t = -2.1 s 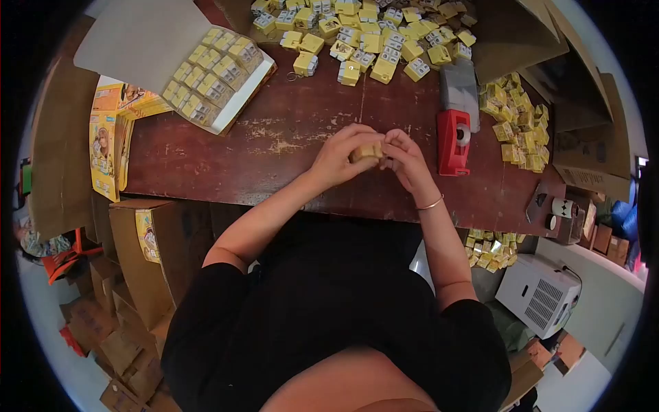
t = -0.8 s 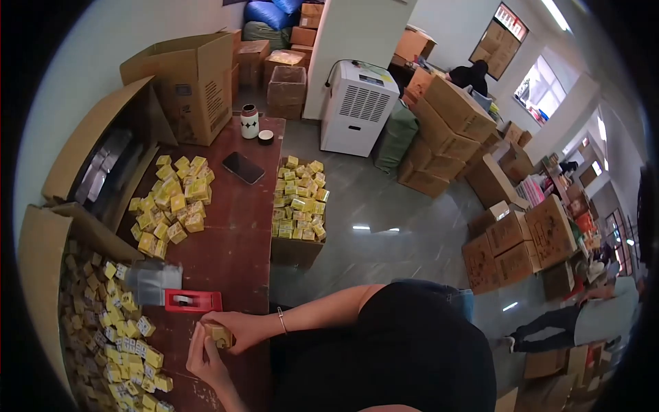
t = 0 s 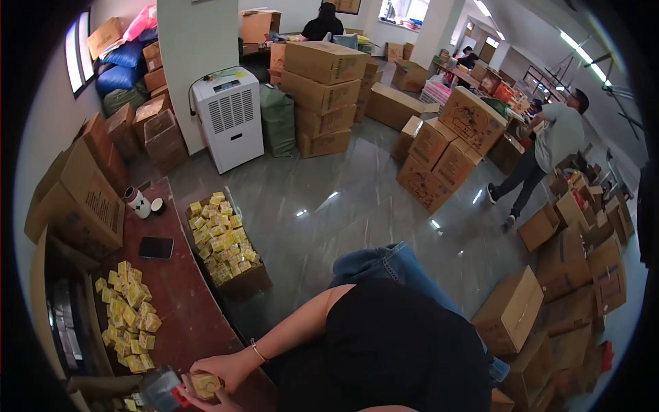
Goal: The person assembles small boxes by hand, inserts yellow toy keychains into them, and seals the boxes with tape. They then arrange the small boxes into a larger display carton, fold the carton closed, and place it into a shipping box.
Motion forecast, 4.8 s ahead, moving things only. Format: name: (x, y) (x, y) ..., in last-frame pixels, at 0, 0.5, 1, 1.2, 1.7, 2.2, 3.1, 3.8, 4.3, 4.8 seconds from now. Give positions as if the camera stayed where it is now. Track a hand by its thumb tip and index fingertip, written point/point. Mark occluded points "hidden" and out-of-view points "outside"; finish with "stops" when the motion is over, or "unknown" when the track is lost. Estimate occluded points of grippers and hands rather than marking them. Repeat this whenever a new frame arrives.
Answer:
clear box packed with yellow keychain: (206, 385) (234, 407) (230, 391) (226, 386) (225, 403) outside (218, 389) outside outside outside
left hand: (216, 369)/(196, 362) (232, 378)/(212, 374) (238, 386)/(217, 387) (235, 384)/(216, 386) (233, 400)/(217, 407) outside (230, 386)/(206, 388) outside outside outside
right hand: (227, 397)/(193, 376) (201, 386)/(201, 381) (202, 385)/(203, 383) (207, 375)/(206, 377) (210, 376)/(210, 377) outside (200, 379)/(200, 377) outside outside outside

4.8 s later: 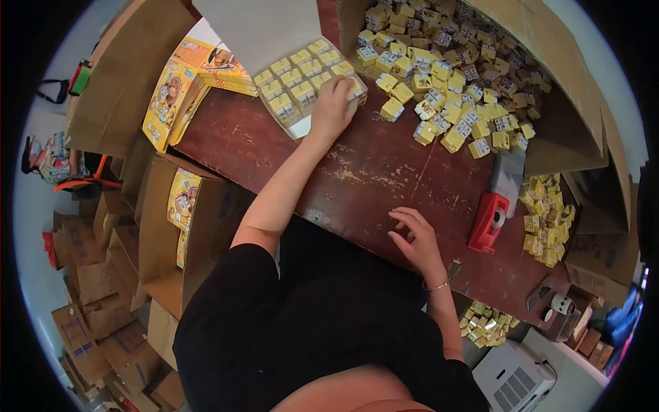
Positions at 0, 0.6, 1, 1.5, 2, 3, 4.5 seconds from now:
clear plastic folding box: hidden hidden (512, 176) (444, 203) (450, 191) (446, 219) (480, 244)
left hand: (356, 99)/(351, 81) (421, 214)/(423, 201) (424, 257)/(421, 246) (440, 211)/(447, 215) (438, 203)/(444, 187) (453, 219)/(460, 199) (489, 229)/(507, 213)
right hand: (393, 234)/(393, 213) (495, 175)/(507, 183) (521, 186)/(523, 188) (447, 235)/(464, 218) (447, 213)/(458, 204) (440, 228)/(442, 206) (475, 258)/(487, 238)

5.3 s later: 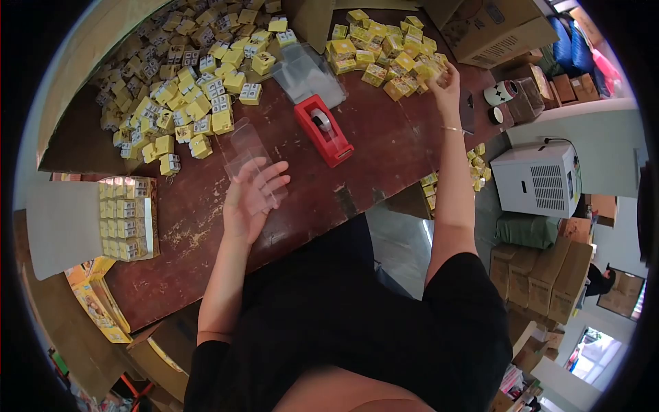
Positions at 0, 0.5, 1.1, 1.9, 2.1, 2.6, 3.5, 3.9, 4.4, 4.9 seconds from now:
clear plastic folding box: (252, 168) (213, 193) (225, 197) (227, 204) (211, 215) (225, 208) (244, 204) (245, 200) (259, 201) (296, 189)
small yellow printed box: (437, 74) (274, 178) (212, 175) (223, 224) (222, 230) (228, 233) hidden hidden hidden hidden
yellow toy keychain: (250, 94) (250, 94) (250, 94) (250, 94) (248, 93) (237, 154) (250, 197) (251, 194) (266, 196) (298, 184)
left hand: (237, 176)/(263, 159) (206, 196)/(219, 176) (237, 218)/(224, 195) (223, 216)/(214, 205) (213, 224)/(211, 211) (232, 220)/(231, 203) (243, 208)/(241, 185) (241, 199)/(231, 181) (252, 196)/(250, 182) (305, 209)/(294, 172)
right hand: (426, 78)/(440, 64) (290, 188)/(270, 157) (226, 181)/(208, 158) (227, 145)/(237, 142) (238, 97)/(242, 78) (240, 161)/(208, 153) (248, 200)/(256, 201) (245, 222)/(240, 179) (255, 218)/(253, 173) (304, 208)/(303, 170)

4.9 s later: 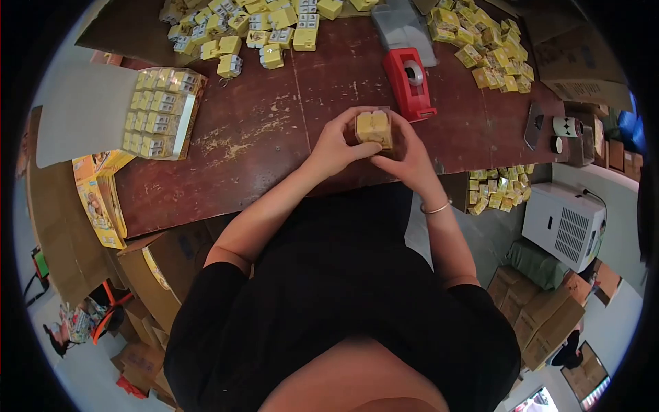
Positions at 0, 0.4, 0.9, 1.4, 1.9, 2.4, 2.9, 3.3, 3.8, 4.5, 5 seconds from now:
clear plastic folding box: (374, 129) (409, 131) (397, 122) (395, 139) (383, 123) (410, 128) (369, 121) (354, 119) (333, 127) (164, 110) (177, 104)
yellow toy keychain: (373, 126) (412, 132) (404, 121) (400, 137) (390, 137) hidden hidden hidden hidden hidden hidden
left hand: (378, 152)/(377, 111) (407, 148)/(414, 121) (392, 135)/(398, 106) (396, 157)/(395, 122) (392, 135)/(393, 108) (407, 149)/(417, 113) (363, 132)/(364, 103) (346, 129)/(344, 101) (331, 145)/(324, 120) (172, 113)/(153, 113) (204, 109)/(191, 100)
right hand: (376, 151)/(387, 113) (427, 109)/(427, 106) (432, 143)/(425, 141) (397, 134)/(400, 118) (432, 128)/(432, 118) (435, 123)/(435, 121) (389, 132)/(383, 135) (366, 135)/(362, 143) (336, 126)/(340, 105) (318, 119)/(308, 104) (391, 28)/(401, 25)

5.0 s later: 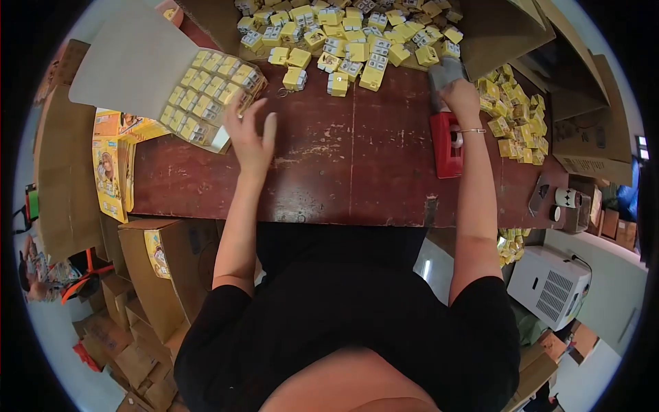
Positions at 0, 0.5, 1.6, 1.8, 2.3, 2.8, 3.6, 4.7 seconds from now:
clear plastic folding box: (446, 78) (376, 135) (382, 145) (388, 180) (399, 179) (416, 187) (415, 147) (324, 146)
small yellow printed box: hidden hidden hidden hidden hidden hidden (528, 129) (395, 159)
left hand: (272, 114)/(263, 100) (373, 139)/(379, 139) (382, 160)/(378, 155) (390, 159)/(390, 141) (403, 160)/(412, 150) (420, 186)/(433, 173) (412, 156)/(417, 144) (331, 154)/(332, 141)
right hand: (443, 88)/(452, 87) (407, 156)/(414, 143) (393, 158)/(391, 144) (381, 181)/(375, 161) (385, 191)/(393, 163) (415, 194)/(420, 161) (519, 125)/(534, 131) (391, 155)/(405, 131)

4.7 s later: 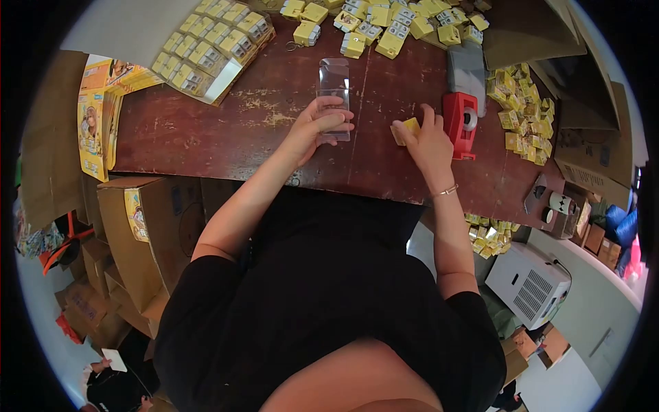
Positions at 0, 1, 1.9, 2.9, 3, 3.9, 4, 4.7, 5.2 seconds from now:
clear plastic folding box: (333, 105) (342, 118) (316, 120) (350, 120) (355, 124) (367, 144) (367, 144) (379, 142) (403, 143)
small yellow printed box: (406, 131) (368, 112) (311, 143) (333, 144) (337, 148) (354, 159) (354, 159) hidden hidden
yellow toy keychain: (389, 44) (389, 44) (387, 59) (413, 116) (414, 111) (401, 125) (397, 130) (378, 141) (402, 143)
left hand: (339, 115)/(341, 101) (352, 133)/(329, 103) (307, 114)/(322, 114) (352, 127)/(351, 116) (358, 133)/(358, 121) (372, 156)/(377, 140) (372, 156)/(377, 139) (380, 143)/(387, 123) (404, 143)/(412, 124)
right hand: (403, 125)/(420, 104) (373, 116)/(372, 104) (381, 64)/(392, 49) (420, 130)/(411, 97) (425, 125)/(416, 92) (415, 136)/(400, 112) (413, 140)/(399, 116) (384, 141)/(385, 146) (378, 152)/(410, 120)

